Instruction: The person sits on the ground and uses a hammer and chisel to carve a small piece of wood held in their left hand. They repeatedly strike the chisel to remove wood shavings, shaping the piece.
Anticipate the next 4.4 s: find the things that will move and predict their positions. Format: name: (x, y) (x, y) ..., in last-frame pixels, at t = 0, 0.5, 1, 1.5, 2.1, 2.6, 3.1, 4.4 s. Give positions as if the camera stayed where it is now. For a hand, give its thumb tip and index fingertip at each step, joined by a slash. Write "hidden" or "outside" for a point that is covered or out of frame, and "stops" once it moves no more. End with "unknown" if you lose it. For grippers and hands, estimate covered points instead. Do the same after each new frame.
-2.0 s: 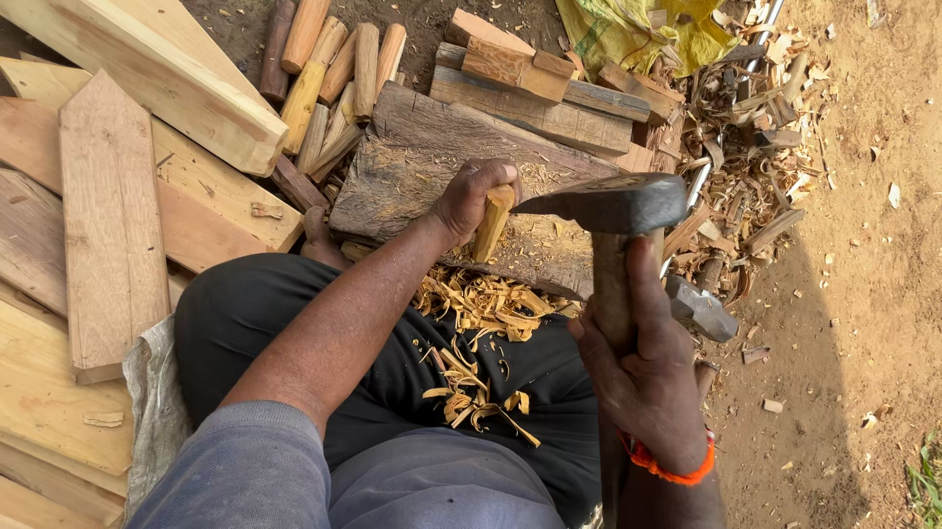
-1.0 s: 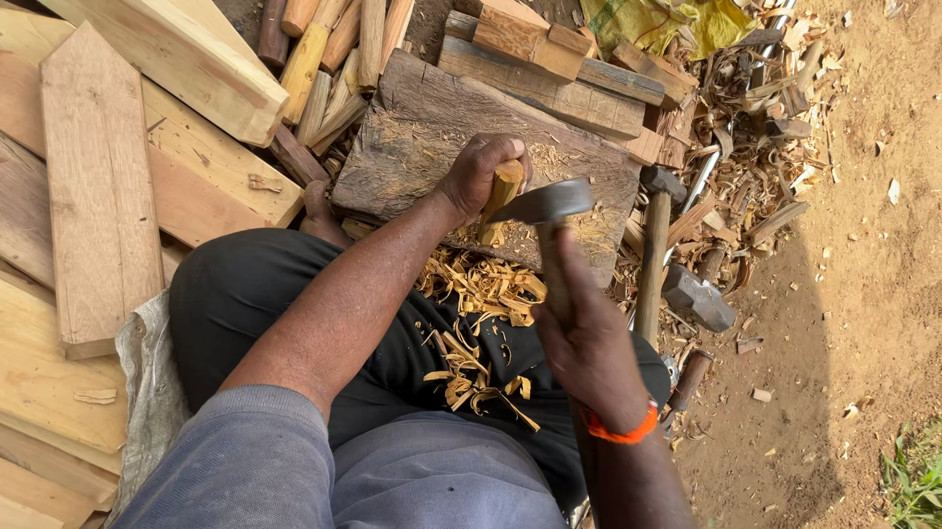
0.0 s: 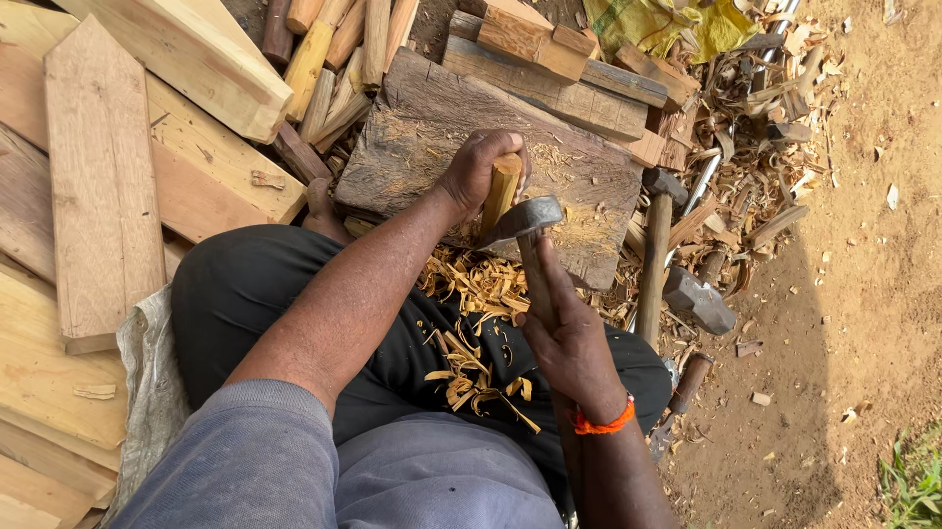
adze with wooden handle: (531, 259) (555, 263) (636, 246) (628, 247) (624, 252) (574, 243) (545, 255) (549, 262)
left hand: (518, 131)/(524, 164) (524, 132)/(531, 161) (528, 152)/(527, 173) (524, 148)/(524, 167) (533, 151)/(531, 178) (527, 153)/(529, 179) (523, 141)/(527, 170) (510, 134)/(519, 164)
right hand: (521, 314)/(549, 230) (540, 317)/(570, 242) (597, 312)/(667, 229) (590, 305)/(655, 222) (585, 309)/(648, 222) (556, 311)/(599, 225) (542, 309)/(570, 228) (542, 318)/(568, 239)

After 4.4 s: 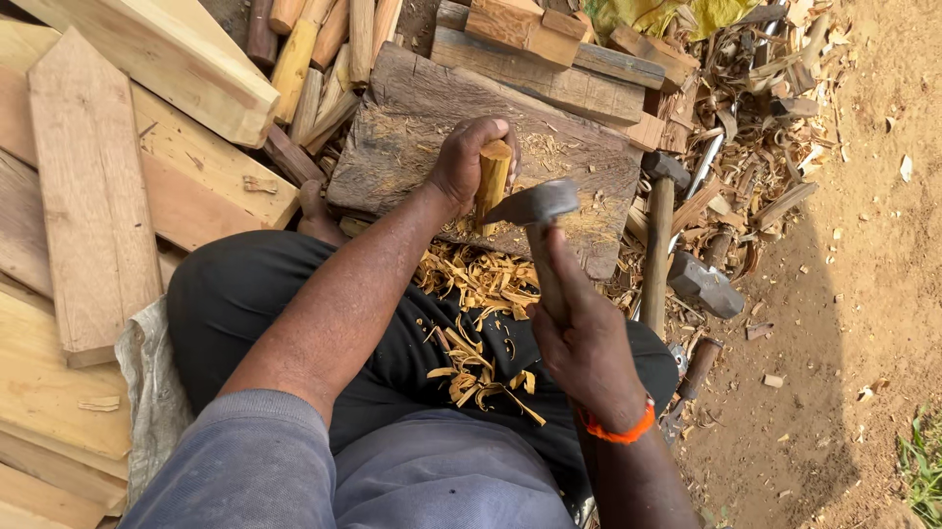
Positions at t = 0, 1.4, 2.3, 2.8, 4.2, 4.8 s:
adze with wooden handle: (542, 253) (558, 231) (636, 264) (564, 250) (519, 248) (558, 244)
left hand: (499, 124)/(509, 154) (520, 139)/(522, 158) (515, 139)/(516, 164) (516, 127)/(521, 156) (503, 120)/(508, 147) (523, 128)/(519, 146)
right hand: (536, 310)/(560, 229) (553, 286)/(589, 189) (592, 311)/(669, 225) (538, 301)/(577, 221) (527, 313)/(546, 233) (546, 307)/(578, 229)

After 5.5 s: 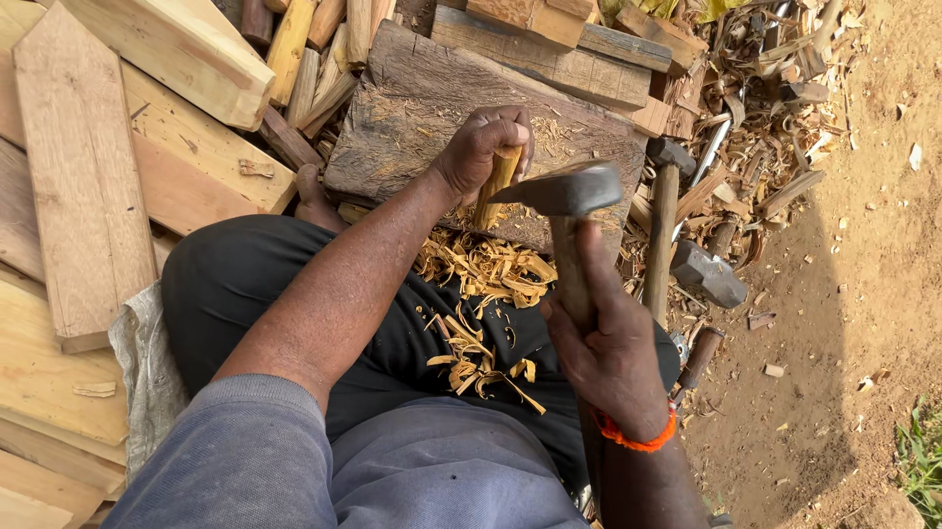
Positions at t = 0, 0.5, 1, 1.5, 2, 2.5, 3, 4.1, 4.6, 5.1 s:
adze with wooden handle: (568, 250) (547, 257) (537, 267) (548, 258) (566, 270) (576, 276) (579, 328) (579, 328) (549, 266) (545, 263)
small yellow wooden peg: (497, 185) (499, 196) (473, 214) (418, 210) (414, 193) (448, 226) (423, 263) (453, 248) stops
left hand: (519, 130)/(516, 144) (525, 151)/(521, 162) (498, 170)/(501, 179) (415, 142)/(417, 156) (415, 122)/(416, 136) (462, 171)/(459, 183) (435, 211)/(435, 219) (479, 195)/(472, 204) stops
right hand: (550, 304)/(586, 224) (535, 308)/(561, 235) (520, 308)/(544, 226) (514, 289)/(551, 216) (528, 291)/(571, 226) (529, 295)/(574, 230) outside (614, 420)/(694, 390) (506, 357)/(541, 302) (504, 353)/(535, 295)

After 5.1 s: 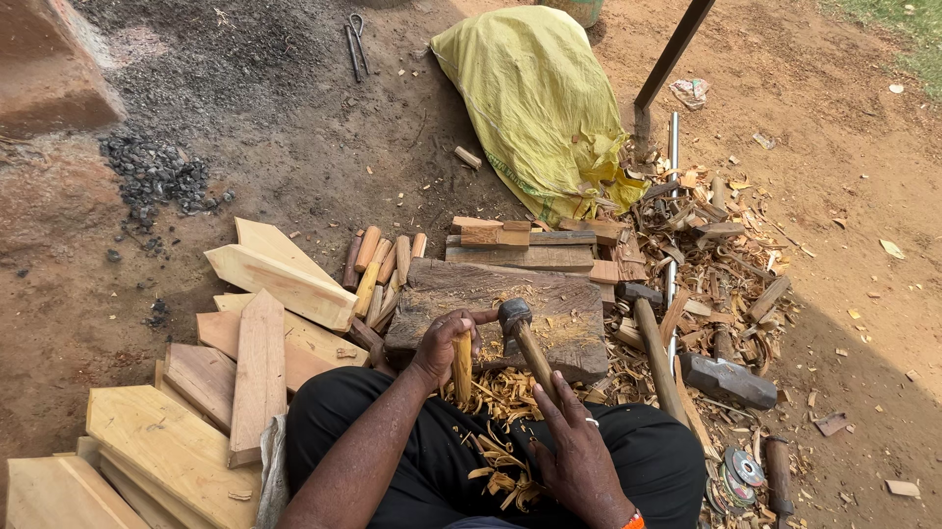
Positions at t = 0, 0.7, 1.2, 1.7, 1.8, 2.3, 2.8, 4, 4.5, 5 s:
adze with wooden handle: (536, 360) (537, 358) (516, 358) (510, 334) (491, 344) (489, 350) (496, 346) (490, 338) (497, 351) (495, 350)
small yellow wooden peg: (462, 366) (462, 348) (469, 315) (458, 316) (461, 315) (464, 318) (470, 322) (471, 314) (472, 321) (477, 328)
left hand: (464, 324)/(468, 331) (467, 304)/(469, 310) (463, 280)/(470, 295) (461, 281)/(460, 288) (465, 282)/(465, 287) (469, 276)/(469, 282) (475, 282)/(468, 289) (476, 277)/(478, 296) (482, 283)/(485, 295) (486, 284)/(485, 293)
right hand: (535, 450)/(534, 384) (535, 446)/(536, 381) (529, 414)/(524, 344) (509, 388)/(509, 314) (507, 395)/(507, 325) (493, 392)/(487, 325) (498, 390)/(496, 325) (495, 385)/(496, 320) (504, 395)/(503, 332) (500, 394)/(497, 330)

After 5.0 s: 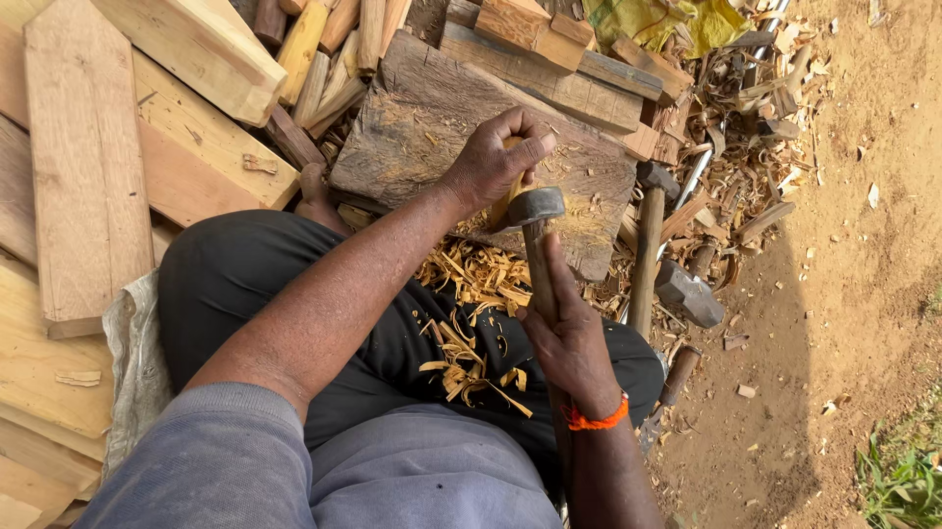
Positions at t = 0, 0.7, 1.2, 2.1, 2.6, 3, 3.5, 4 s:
adze with wooden handle: (536, 250) (580, 261) (548, 244) (546, 254) (587, 273) (565, 254) (584, 260) (583, 274)
left hand: (556, 138)/(540, 145) (557, 137)/(539, 156) (548, 128)/(534, 153) (563, 145)/(533, 147) (540, 132)/(527, 145) (539, 125)/(527, 138) (537, 118)/(520, 134) (541, 141)/(522, 147)
right hand: (523, 311)/(556, 230) (548, 318)/(597, 238) (532, 307)/(570, 227) (534, 318)/(570, 244) (561, 329)/(603, 250) (546, 320)/(583, 240) (565, 324)/(610, 248) (554, 324)/(602, 246)

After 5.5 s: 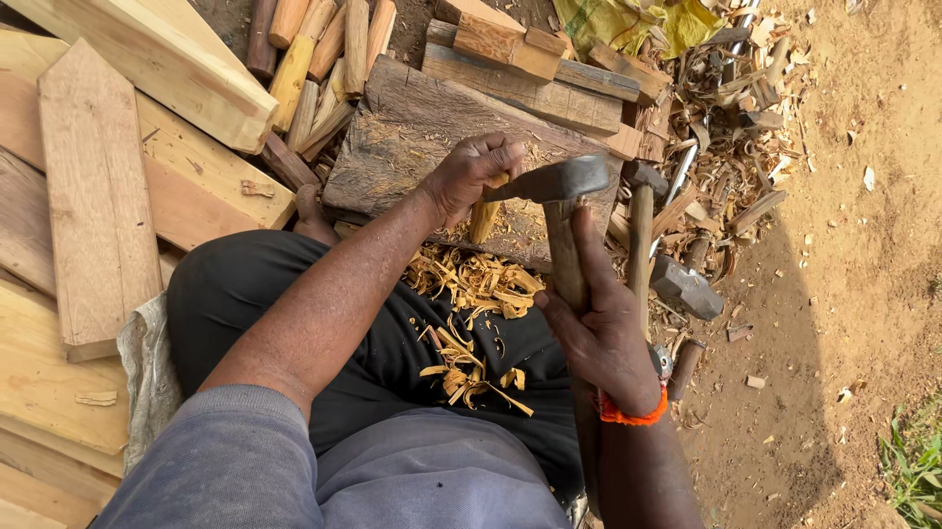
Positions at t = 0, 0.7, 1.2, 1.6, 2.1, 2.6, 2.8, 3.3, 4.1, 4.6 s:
adze with wooden handle: (562, 238) (633, 280) (632, 268) (588, 246) (558, 256) (604, 270) (544, 243) (552, 262) (546, 248) (527, 256)
right hand: (544, 300)/(591, 209) (586, 323)/(676, 234) (595, 317)/(681, 232) (564, 312)/(617, 237) (545, 319)/(579, 237) (572, 322)/(638, 243) (537, 305)/(567, 218) (538, 312)/(564, 226) (536, 312)/(561, 225) (524, 311)/(541, 226)

